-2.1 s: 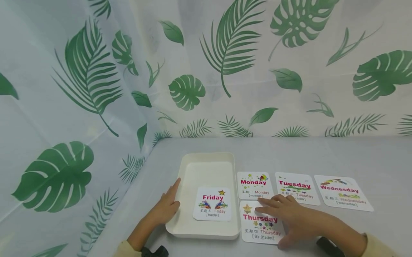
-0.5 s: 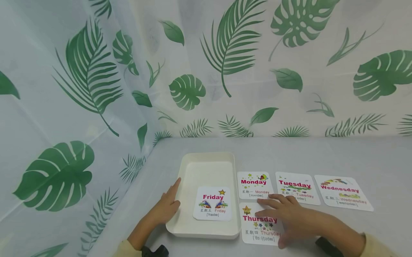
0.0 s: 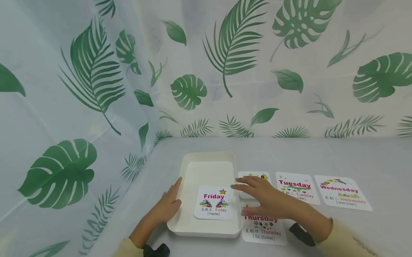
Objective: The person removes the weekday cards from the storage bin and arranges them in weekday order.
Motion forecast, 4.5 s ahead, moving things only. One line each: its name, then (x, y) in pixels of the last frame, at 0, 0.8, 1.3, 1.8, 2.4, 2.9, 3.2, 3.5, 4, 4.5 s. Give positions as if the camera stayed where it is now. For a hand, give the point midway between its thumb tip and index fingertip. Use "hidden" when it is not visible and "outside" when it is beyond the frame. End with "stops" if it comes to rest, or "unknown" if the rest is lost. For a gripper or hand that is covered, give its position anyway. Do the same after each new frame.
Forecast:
Friday flashcard: (214, 202) (213, 202) (214, 201) (214, 199) (224, 187) (300, 214) (309, 218) (311, 221) stops
right hand: (242, 200) (220, 203) (219, 201) (220, 201) (234, 193) (305, 219) (317, 226) (320, 231) stops

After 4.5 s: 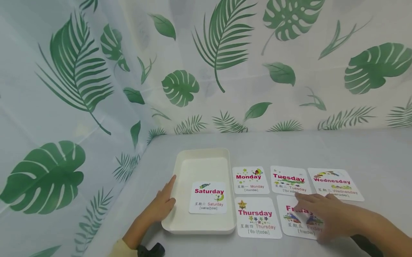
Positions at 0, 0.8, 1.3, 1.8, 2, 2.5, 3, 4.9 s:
right hand: (311, 225) (238, 191) (216, 197) (216, 197) (215, 198) (215, 203) (217, 194) unknown

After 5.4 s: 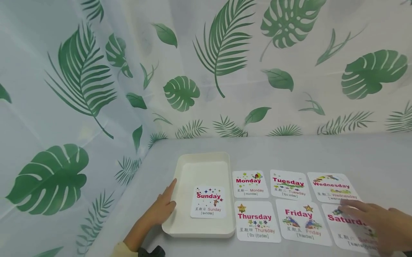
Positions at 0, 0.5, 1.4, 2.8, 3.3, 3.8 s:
Sunday flashcard: (209, 202) (209, 202) (209, 202) (207, 207) (271, 228) hidden

